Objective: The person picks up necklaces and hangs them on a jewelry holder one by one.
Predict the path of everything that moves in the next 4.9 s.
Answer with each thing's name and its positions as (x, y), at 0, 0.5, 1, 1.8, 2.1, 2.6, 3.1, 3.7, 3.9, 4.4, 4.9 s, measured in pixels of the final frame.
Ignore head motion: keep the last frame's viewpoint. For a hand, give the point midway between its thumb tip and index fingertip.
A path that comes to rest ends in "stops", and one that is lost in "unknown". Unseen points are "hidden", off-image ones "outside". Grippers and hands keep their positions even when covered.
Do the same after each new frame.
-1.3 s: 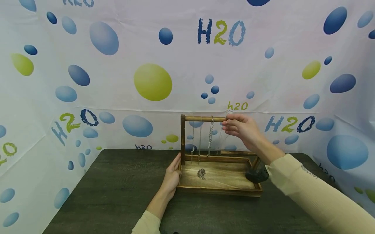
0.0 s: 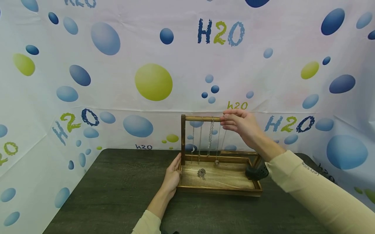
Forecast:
right hand: (223, 114) (223, 122) (225, 123) (192, 154) (191, 164) (194, 171) (198, 173) (199, 176) (199, 175) (198, 169) (197, 162)

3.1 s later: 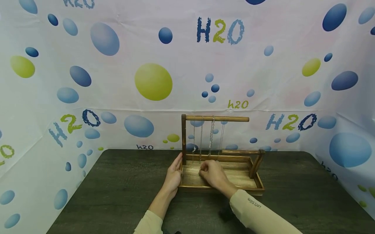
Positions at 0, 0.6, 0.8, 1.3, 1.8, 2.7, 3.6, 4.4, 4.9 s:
silver chain necklace with dark charm: hidden (200, 173) (200, 173) (201, 172) (199, 170) (197, 169) (196, 156) (196, 146) (201, 141)
right hand: (199, 173) (200, 175) (200, 175) (200, 169) (198, 162) (193, 152) (193, 132) (195, 117) (199, 111)

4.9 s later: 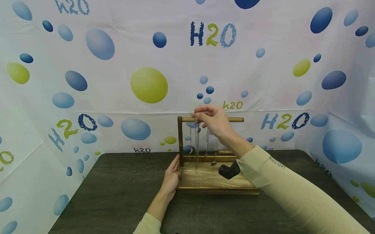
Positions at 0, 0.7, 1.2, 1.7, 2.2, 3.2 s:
silver chain necklace with dark charm: (197, 142) (209, 136) (221, 135) (233, 131) (245, 131) (229, 135)
right hand: (194, 112) (208, 110) (221, 109) (236, 106) (247, 105) (232, 114)

